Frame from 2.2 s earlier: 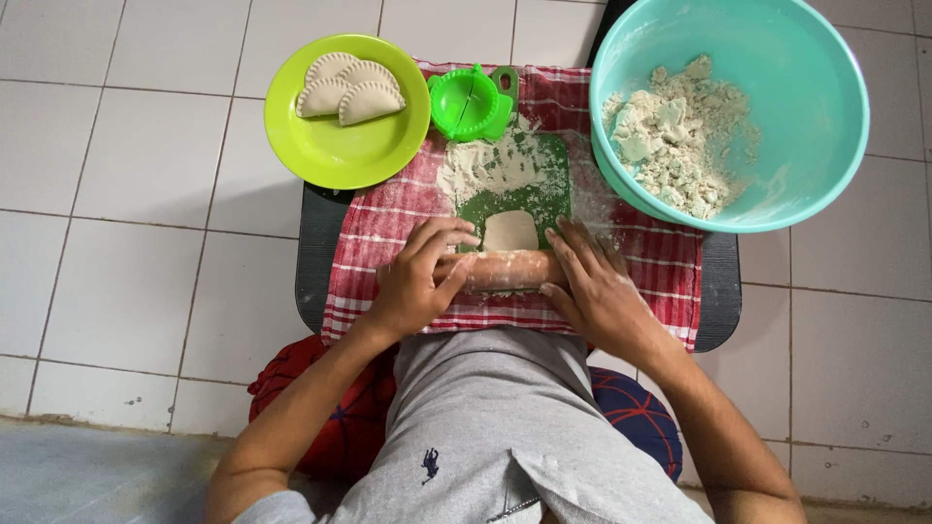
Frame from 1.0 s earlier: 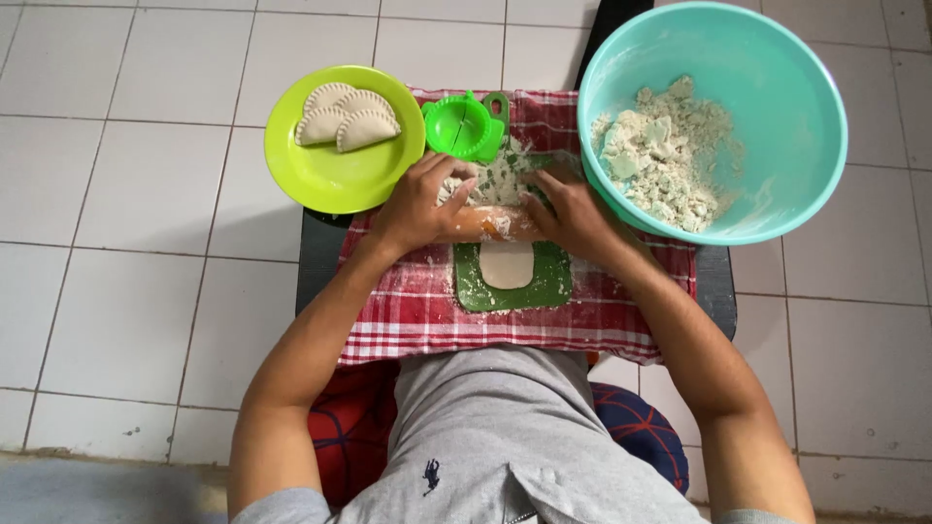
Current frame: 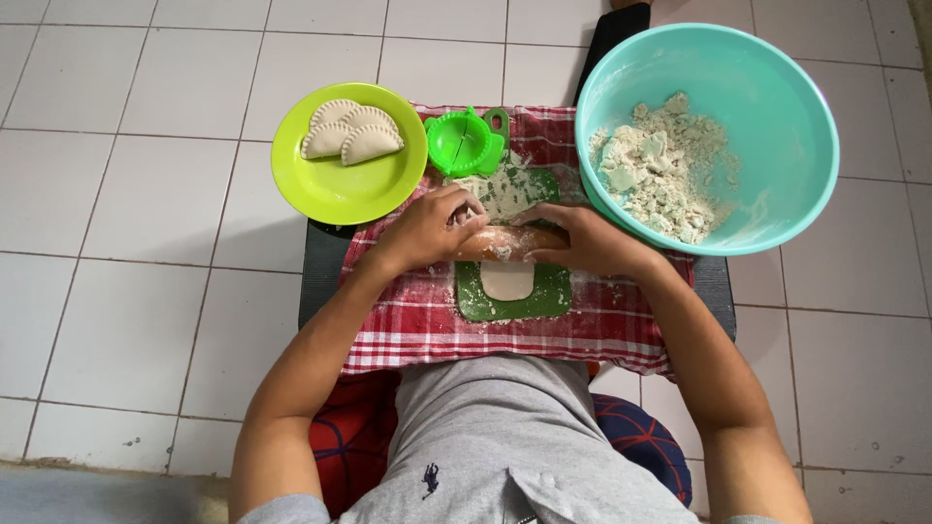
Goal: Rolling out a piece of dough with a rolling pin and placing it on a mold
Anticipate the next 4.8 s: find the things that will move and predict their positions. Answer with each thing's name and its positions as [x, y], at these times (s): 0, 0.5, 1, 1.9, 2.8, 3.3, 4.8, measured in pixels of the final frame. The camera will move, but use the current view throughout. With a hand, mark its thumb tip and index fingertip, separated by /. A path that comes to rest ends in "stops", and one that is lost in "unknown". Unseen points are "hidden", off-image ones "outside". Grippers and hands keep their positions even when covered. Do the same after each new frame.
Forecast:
wooden rolling pin: [499, 243] [497, 246] [494, 253] [498, 276] [502, 279] [500, 302] [498, 283]
left hand: [485, 225]/[483, 217] [487, 229]/[486, 214] [479, 226]/[486, 219] [506, 288]/[506, 244] [513, 341]/[503, 278] [498, 363]/[495, 297] [492, 326]/[493, 264]
right hand: [528, 256]/[514, 221] [526, 257]/[516, 226] [531, 273]/[508, 233] [503, 301]/[512, 251] [525, 333]/[527, 270] [546, 376]/[534, 323] [500, 336]/[522, 266]

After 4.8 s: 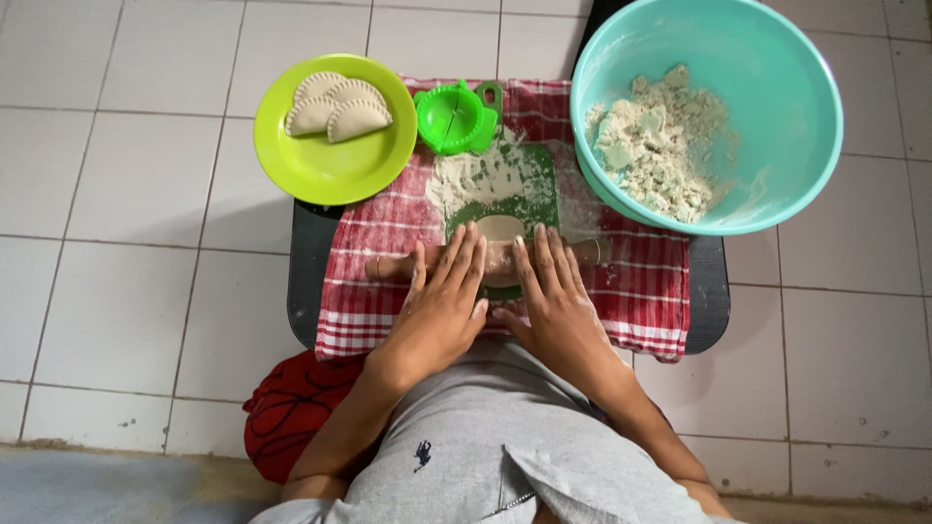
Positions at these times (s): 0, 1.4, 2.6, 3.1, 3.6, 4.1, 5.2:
wooden rolling pin: [491, 261] [489, 236] [484, 257] [485, 258] [435, 254] [410, 238] [402, 230]
left hand: [485, 305]/[486, 241] [489, 254]/[489, 196] [481, 293]/[488, 250] [484, 307]/[485, 248] [442, 278]/[439, 223] [423, 263]/[398, 222] [413, 260]/[386, 218]
right hand: [493, 316]/[516, 244] [501, 267]/[511, 204] [527, 296]/[516, 260] [523, 308]/[512, 251] [498, 252]/[500, 214] [489, 251]/[498, 204] [505, 245]/[504, 207]

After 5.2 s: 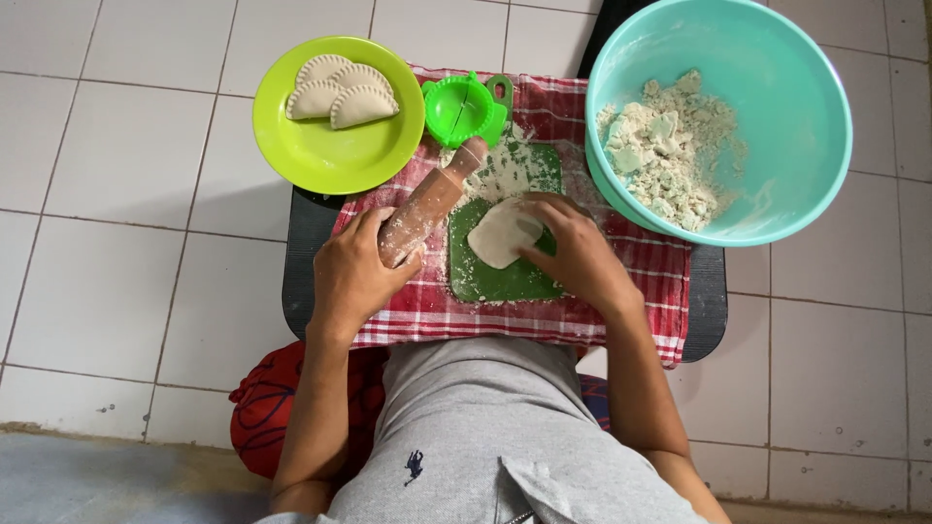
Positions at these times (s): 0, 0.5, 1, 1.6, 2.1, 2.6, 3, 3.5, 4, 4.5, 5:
wooden rolling pin: [409, 226] [415, 225] [502, 248] [499, 210] [503, 257] [504, 262] [502, 218] [501, 268] [502, 227] [506, 214] [507, 214]
left hand: [418, 257]/[393, 213] [426, 255]/[401, 209] [503, 271]/[518, 235] [472, 200]/[460, 167] [460, 286]/[460, 260] [473, 298]/[467, 255] [479, 216]/[461, 160] [475, 301]/[463, 263] [487, 250]/[464, 182] [491, 233]/[498, 192] [483, 203]/[490, 187]
right hand: [513, 246]/[515, 208] [494, 272]/[513, 215] [517, 273]/[536, 229] [527, 193]/[531, 176] [547, 277]/[537, 237] [534, 280]/[533, 242] [530, 208]/[533, 193] [533, 290]/[556, 243] [545, 208]/[549, 192] [555, 188]/[556, 179] [544, 176]/[549, 164]

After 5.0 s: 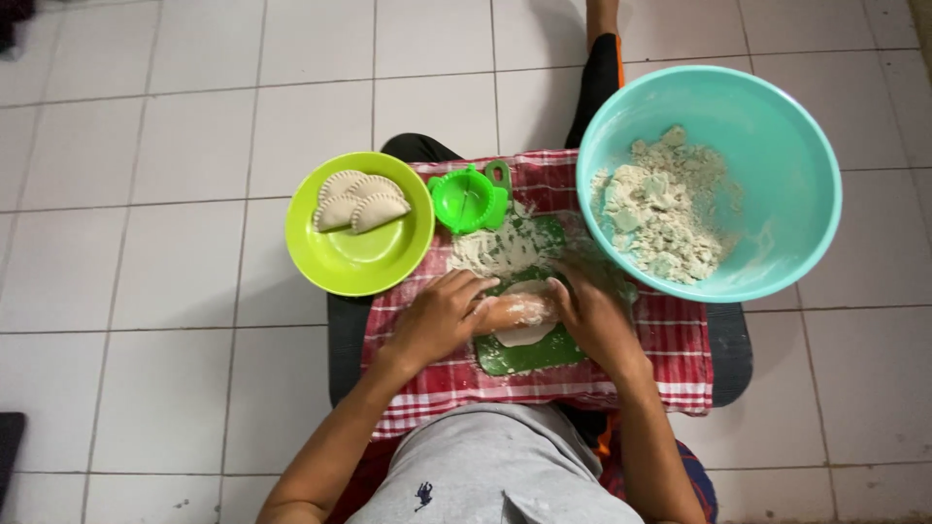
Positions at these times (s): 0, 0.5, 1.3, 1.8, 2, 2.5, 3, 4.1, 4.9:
wooden rolling pin: [514, 311] [507, 309] [506, 318] [511, 318] [511, 322] [510, 324] [523, 362] [509, 300] [517, 363]
left hand: [492, 303]/[497, 285] [487, 299]/[490, 284] [485, 303]/[485, 286] [486, 304]/[478, 286] [489, 308]/[478, 291] [482, 308]/[478, 292] [499, 372]/[483, 314] [444, 237]/[481, 184] [480, 350]/[452, 289]
right hand: [545, 279]/[548, 261] [537, 277]/[543, 266] [541, 288]/[538, 276] [543, 307]/[543, 288] [540, 312]/[542, 292] [540, 311]/[539, 293] [570, 376]/[555, 340] [533, 282]/[530, 239] [561, 364]/[558, 317]

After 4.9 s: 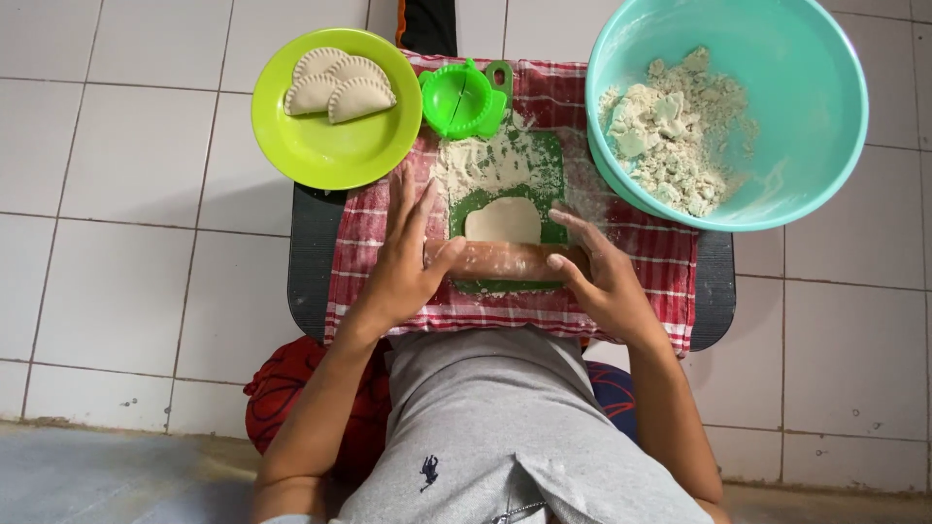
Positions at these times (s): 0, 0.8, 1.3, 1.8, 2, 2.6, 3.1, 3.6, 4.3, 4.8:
wooden rolling pin: [502, 261] [501, 247] [506, 255] [505, 261] [508, 257] [504, 274] [502, 241] [503, 249] [510, 217] [507, 258]
left hand: [463, 244]/[436, 180] [462, 203]/[447, 155] [458, 219]/[450, 170] [456, 231]/[458, 186] [478, 227]/[468, 179] [477, 248]/[471, 207] [465, 186]/[459, 156] [494, 228]/[486, 193] [492, 151]/[492, 141] [487, 232]/[484, 205]
right hand: [549, 262]/[550, 213] [553, 225]/[546, 199] [557, 236]/[549, 218] [563, 236]/[552, 224] [555, 230]/[550, 217] [552, 257]/[548, 235] [543, 192]/[540, 181] [531, 233]/[535, 210] [541, 174]/[527, 166] [531, 272]/[534, 237]

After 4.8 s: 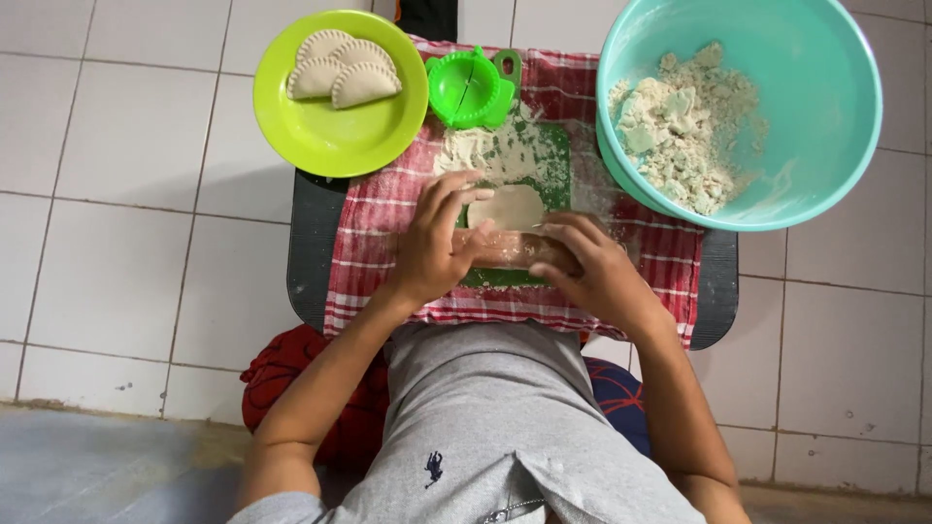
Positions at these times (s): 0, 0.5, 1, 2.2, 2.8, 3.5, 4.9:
wooden rolling pin: [508, 249] [463, 236] [430, 194] [436, 188] [436, 189] [486, 212] [507, 270]
flat piece of dough: [505, 224] [503, 227] [505, 227] [538, 211] [503, 222] stops
left hand: [489, 222]/[487, 195] [464, 261]/[450, 219] [435, 228]/[403, 188] [437, 219]/[406, 184] [440, 217]/[408, 184] [480, 234]/[466, 196] [468, 273]/[466, 228]
right hand: [533, 264]/[537, 229] [509, 255]/[512, 211] [503, 231]/[522, 181] [552, 213]/[559, 179] [514, 259]/[527, 233] [582, 207]/[586, 205] [577, 246]/[570, 246]

